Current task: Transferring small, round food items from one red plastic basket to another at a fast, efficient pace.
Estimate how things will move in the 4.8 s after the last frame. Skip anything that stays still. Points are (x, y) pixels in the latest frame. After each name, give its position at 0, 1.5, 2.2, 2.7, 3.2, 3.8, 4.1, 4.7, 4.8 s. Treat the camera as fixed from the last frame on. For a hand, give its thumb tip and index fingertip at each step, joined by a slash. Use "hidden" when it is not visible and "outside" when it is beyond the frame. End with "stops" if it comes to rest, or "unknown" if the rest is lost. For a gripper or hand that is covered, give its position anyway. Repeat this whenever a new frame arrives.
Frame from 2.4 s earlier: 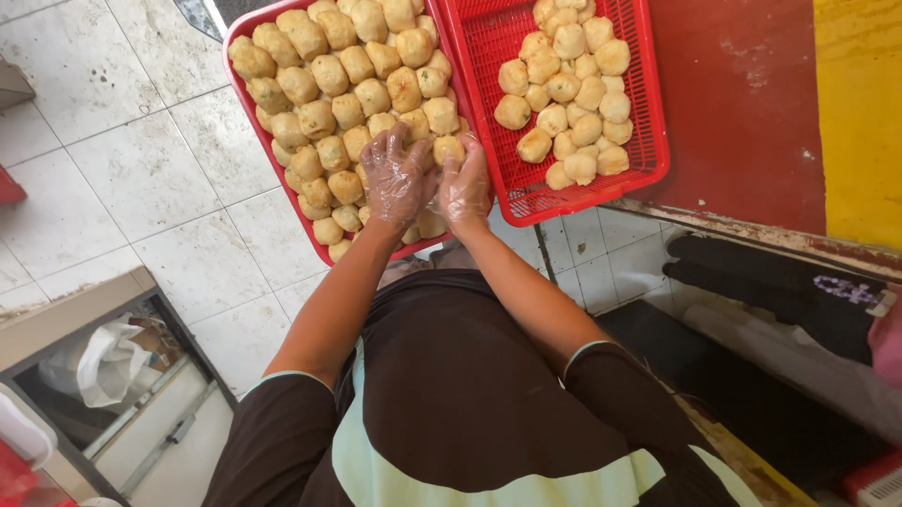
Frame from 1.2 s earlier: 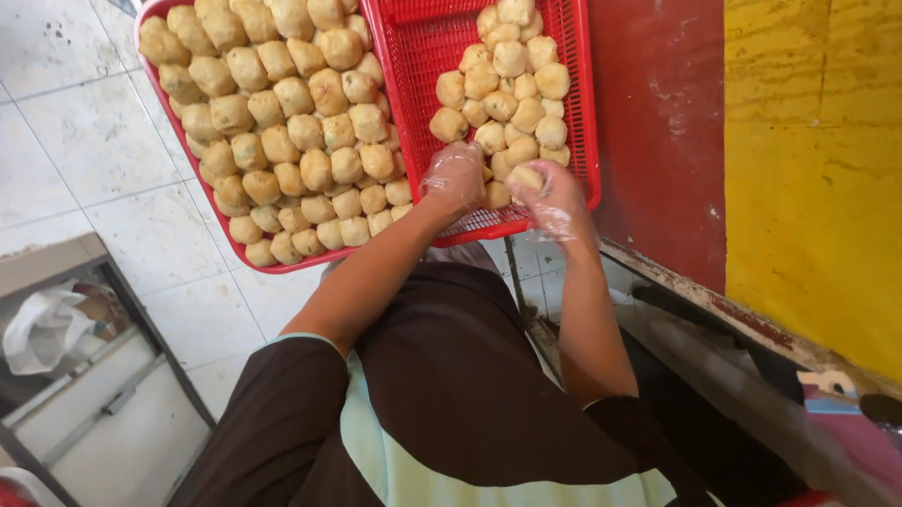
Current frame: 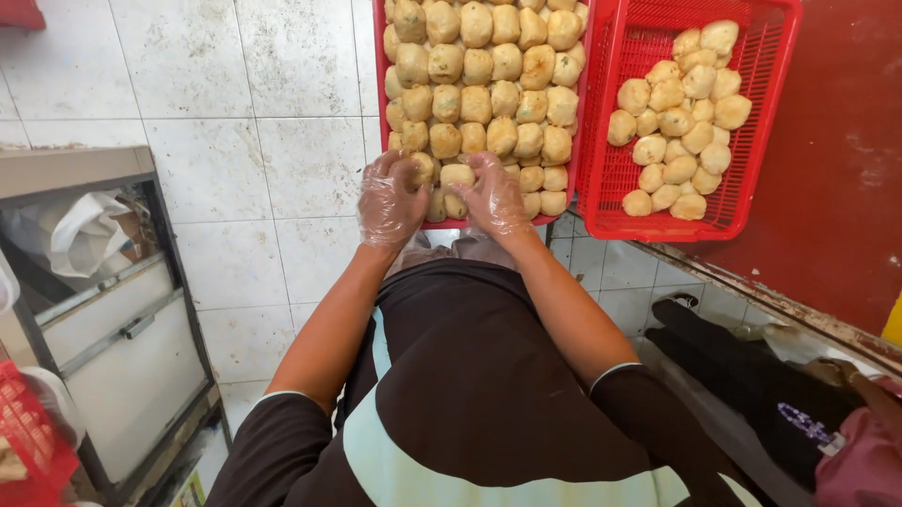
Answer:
round golden dough ball: (650, 149) hidden (496, 172) (493, 170) hidden hidden hidden hidden hidden
round golden dough ball: (688, 207) (758, 147) (553, 182) (530, 170) (565, 181) stops
round golden dough ball: (637, 203) (637, 203) (637, 203) (637, 203) (607, 197) (562, 187) (523, 171) hidden hidden
left hand: (423, 186)/(413, 170) (644, 140)/(629, 137) (485, 189)/(485, 166) (483, 194)/(482, 170) (527, 195)/(538, 164) (521, 189)/(530, 165) (520, 189)/(526, 166) (533, 200)/(540, 172) (532, 201)/(538, 170)
right hand: (454, 189)/(470, 163) (771, 144)/(740, 126) (520, 199)/(533, 174) (504, 183)/(525, 161) (626, 202)/(645, 206) (562, 194)/(586, 172) (526, 179)/(541, 162) (688, 193)/(712, 189) (690, 217)/(703, 209)

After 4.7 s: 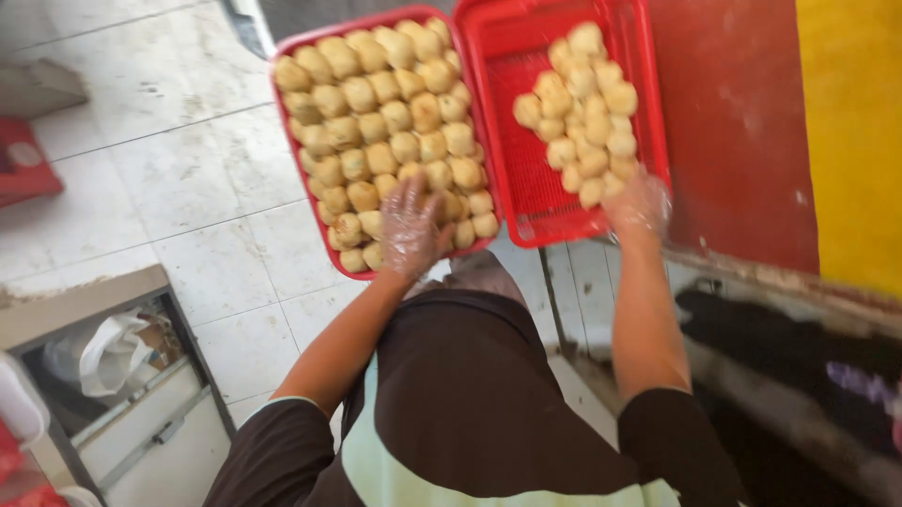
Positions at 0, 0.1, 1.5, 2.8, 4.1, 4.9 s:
round golden dough ball: hidden hidden hidden (541, 160) (340, 262) (348, 258)
round golden dough ball: hidden hidden hidden (611, 164) (368, 258) (374, 257)
left hand: (448, 224)/(439, 198) (448, 225)/(439, 197) (459, 220)/(455, 182) (556, 158)/(546, 150) (353, 267)/(327, 262) (332, 226)/(328, 228)
right hand: (599, 181)/(624, 171) (609, 202)/(623, 191) (467, 212)/(476, 178) (601, 165)/(609, 140) (377, 270)/(377, 245) (386, 272)/(384, 245)

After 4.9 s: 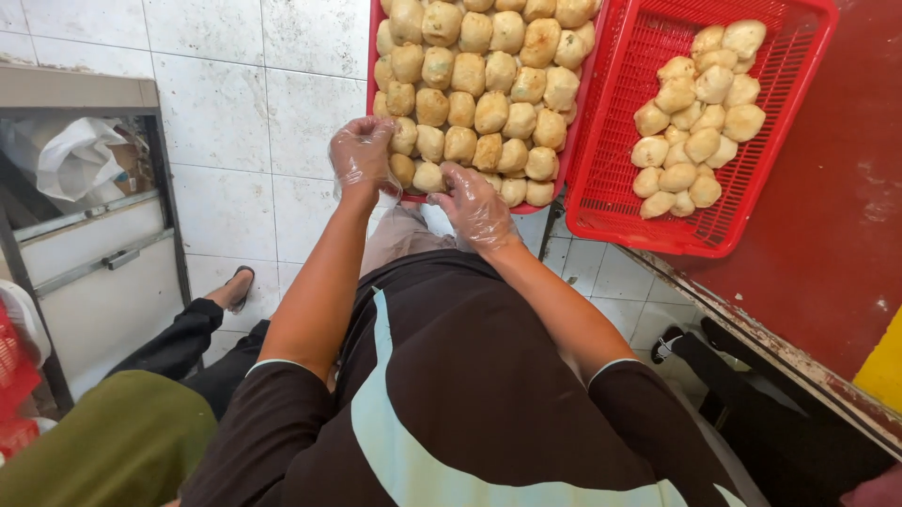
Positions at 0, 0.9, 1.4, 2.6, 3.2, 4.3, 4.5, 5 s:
round golden dough ball: (430, 177) (458, 165) stops
round golden dough ball: hidden hidden hidden (671, 176) (603, 196) hidden hidden hidden
round golden dough ball: hidden hidden hidden (723, 188) (723, 188) (710, 184) (723, 184) (515, 183)
left hand: (392, 122)/(385, 123) (395, 160)/(372, 139) (470, 157)/(453, 140) (474, 190)/(471, 161) (483, 188)/(485, 172) (509, 188)/(521, 162) (518, 182)/(530, 157) (515, 153)/(522, 142)
right hand: (433, 198)/(444, 168) (617, 164)/(626, 159) (669, 184)/(688, 173) (635, 166)/(644, 169) (580, 200)/(608, 170) (689, 190)/(717, 185) (703, 176)/(715, 188) (514, 202)/(527, 172)

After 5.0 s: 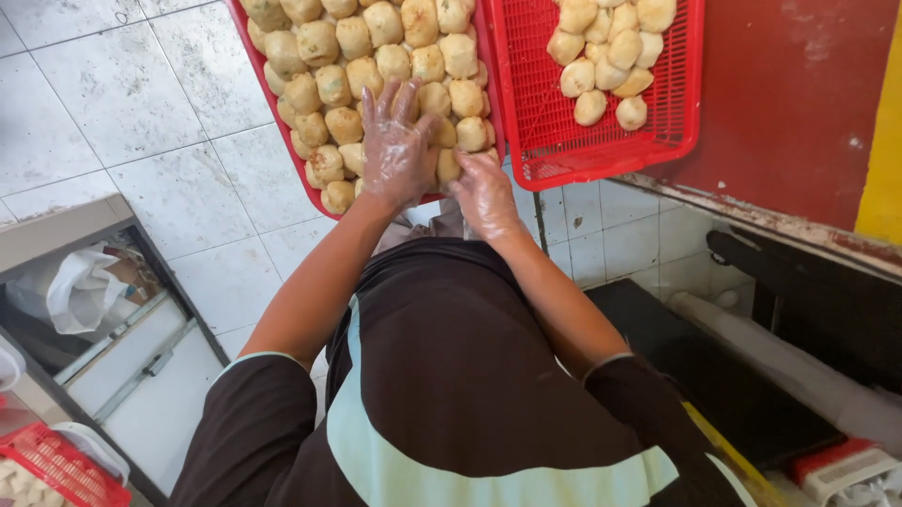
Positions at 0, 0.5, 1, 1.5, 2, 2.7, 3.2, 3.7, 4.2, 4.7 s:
round golden dough ball: (631, 113) (625, 108) (619, 104) (515, 187) (475, 153) stops
round golden dough ball: hidden hidden hidden hidden (571, 24) (571, 24) outside outside outside outside
round golden dough ball: hidden hidden hidden hidden hidden hidden (662, 21) outside (416, 19) outside
left hand: (432, 139)/(434, 125) (410, 143)/(416, 123) (469, 136)/(482, 123) (483, 140)/(479, 139) (457, 147)/(483, 137) (555, 67)/(567, 31) outside/(602, 2) outside outside outside
right hand: (455, 184)/(454, 151) (592, 107)/(583, 113) (607, 113)/(623, 117) (510, 201)/(514, 162) (472, 167)/(481, 148) (659, 14)/outside (660, 18)/outside outside (397, 10)/outside outside

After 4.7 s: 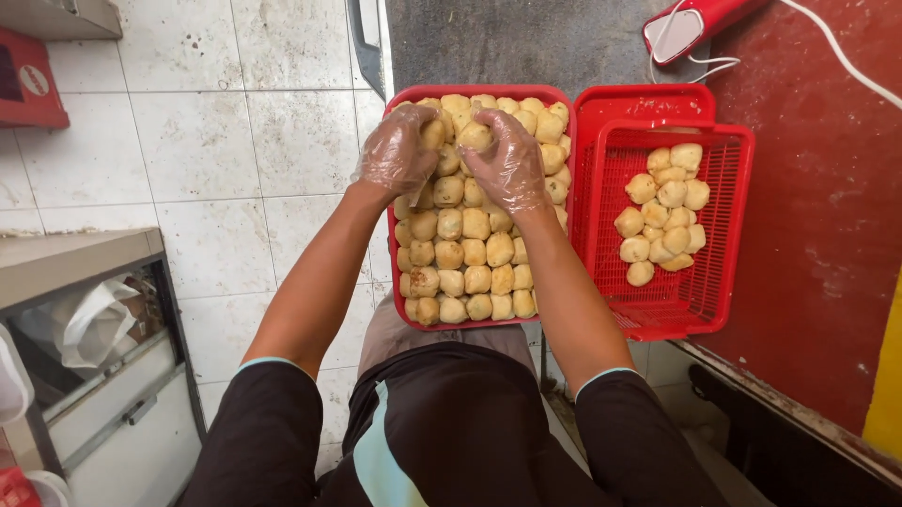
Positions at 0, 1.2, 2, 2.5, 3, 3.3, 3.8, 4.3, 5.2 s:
round golden dough ball: hidden (716, 195) (668, 195) (597, 162) (509, 135) (499, 143) stops
round golden dough ball: (686, 158) (686, 158) (686, 158) (686, 158) (682, 152) (697, 140) (518, 133) hidden hidden
round golden dough ball: hidden hidden hidden hidden hidden hidden (686, 191) (690, 188) (552, 137)
left hand: (434, 152)/(438, 117) (692, 209)/(690, 183) (681, 199)/(669, 184) (621, 170)/(602, 138) (519, 151)/(505, 123) (530, 160)/(523, 117) (504, 166)/(503, 127) (546, 160)/(544, 114) (538, 161)/(536, 129)
right hand: (460, 153)/(476, 121) (694, 145)/(717, 150) outside/(879, 398) (714, 187)/(729, 179) (663, 160)/(687, 154) (674, 145)/(704, 115) (519, 145)/(519, 110) (678, 184)/(704, 172) (553, 145)/(561, 139)

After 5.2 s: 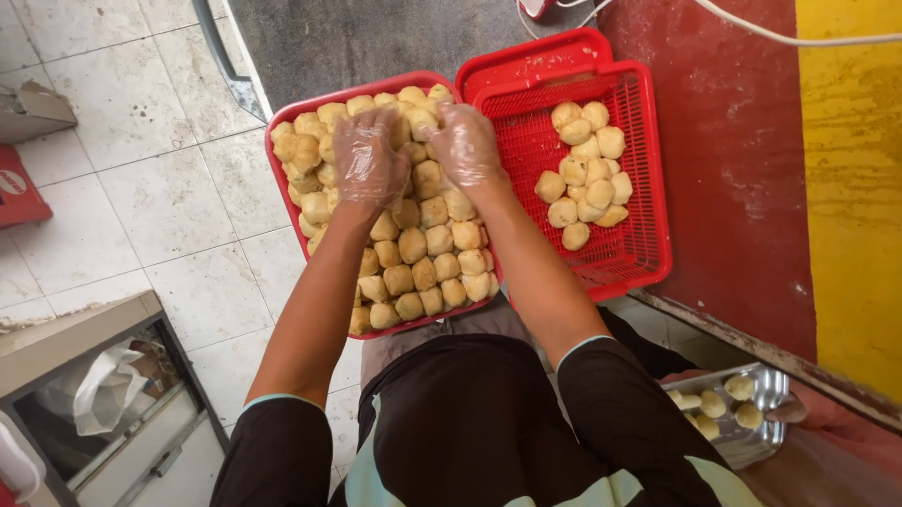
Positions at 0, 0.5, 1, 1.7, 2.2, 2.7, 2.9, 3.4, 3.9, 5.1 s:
round golden dough ball: (550, 186) (550, 186) (469, 185) (330, 184) (314, 186) (320, 192) stops
round golden dough ball: (575, 131) (600, 130) (626, 129) (426, 174) (350, 181) (353, 187) stops
round golden dough ball: (565, 115) (565, 115) (565, 115) (565, 115) (565, 115) (565, 115) (565, 115) hidden hidden (432, 273)
left hand: (408, 152)/(394, 121) (524, 166)/(519, 138) (555, 204)/(562, 185) (348, 196)/(313, 172) (318, 214)/(287, 181) (417, 191)/(400, 171) (551, 188)/(539, 158) (589, 121)/(583, 117) (572, 137)/(563, 129) (449, 281)/(437, 255)
right hand: (424, 132)/(434, 124) (564, 137)/(583, 127) (634, 121)/(629, 106) (418, 181)/(432, 155) (345, 184)/(354, 166) (612, 139)/(620, 108) (626, 131)/(616, 125) (611, 119)/(604, 114) (634, 172)/(606, 151) (590, 177)/(594, 178)

